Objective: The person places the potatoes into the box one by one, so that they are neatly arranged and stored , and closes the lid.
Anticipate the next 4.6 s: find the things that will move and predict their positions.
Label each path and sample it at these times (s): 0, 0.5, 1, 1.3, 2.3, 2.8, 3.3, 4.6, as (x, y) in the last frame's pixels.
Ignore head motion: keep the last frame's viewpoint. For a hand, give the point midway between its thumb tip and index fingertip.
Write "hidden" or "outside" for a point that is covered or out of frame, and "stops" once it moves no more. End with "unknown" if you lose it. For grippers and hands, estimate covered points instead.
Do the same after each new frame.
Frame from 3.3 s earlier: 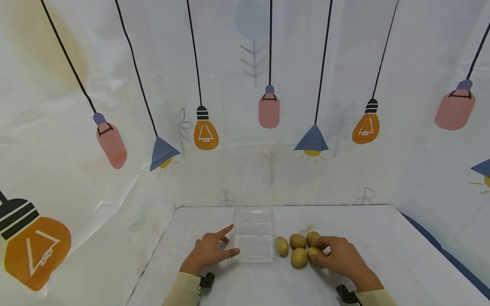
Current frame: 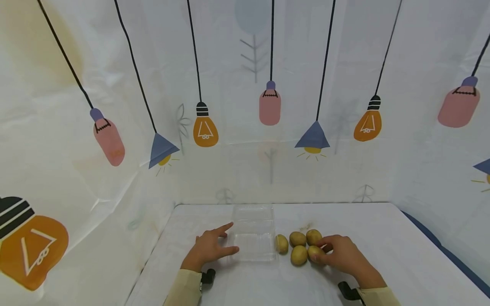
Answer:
small yellow potato: (315, 253) (316, 254) (316, 253) (316, 253) (315, 254) (316, 248) (310, 242) (274, 233)
right hand: (316, 256) (316, 256) (316, 256) (316, 256) (315, 256) (317, 250) (310, 246) (274, 239)

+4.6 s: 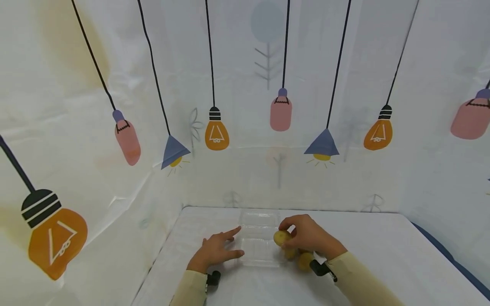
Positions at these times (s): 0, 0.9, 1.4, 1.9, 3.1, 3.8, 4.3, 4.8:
small yellow potato: (282, 238) (255, 246) (249, 252) stops
right hand: (282, 243) (255, 252) (251, 257) (251, 259) (248, 256) (257, 249) (287, 242) (308, 255)

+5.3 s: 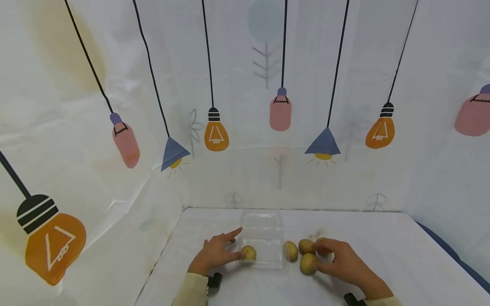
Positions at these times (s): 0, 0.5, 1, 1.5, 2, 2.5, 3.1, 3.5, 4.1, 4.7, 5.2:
right hand: (315, 261) (315, 262) (311, 264) (312, 266) (312, 268) (313, 270) (313, 272) (313, 272) (313, 272) (314, 272) (315, 264)

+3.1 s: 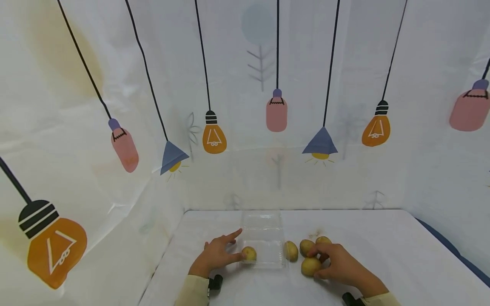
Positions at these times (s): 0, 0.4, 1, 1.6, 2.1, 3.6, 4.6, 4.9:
small yellow potato: (311, 267) (311, 267) (312, 267) (313, 267) (312, 259) (260, 242) (246, 239) (246, 239)
right hand: (313, 271) (313, 271) (313, 271) (313, 271) (314, 263) (262, 245) (247, 243) (247, 242)

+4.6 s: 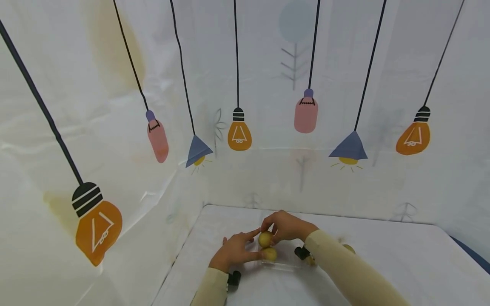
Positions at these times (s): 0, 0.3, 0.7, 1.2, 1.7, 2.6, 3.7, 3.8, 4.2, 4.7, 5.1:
right hand: (268, 243) (268, 242) (267, 242) (266, 244) (268, 244) (309, 250) (342, 264) (343, 263) (348, 260) (351, 257) (353, 255)

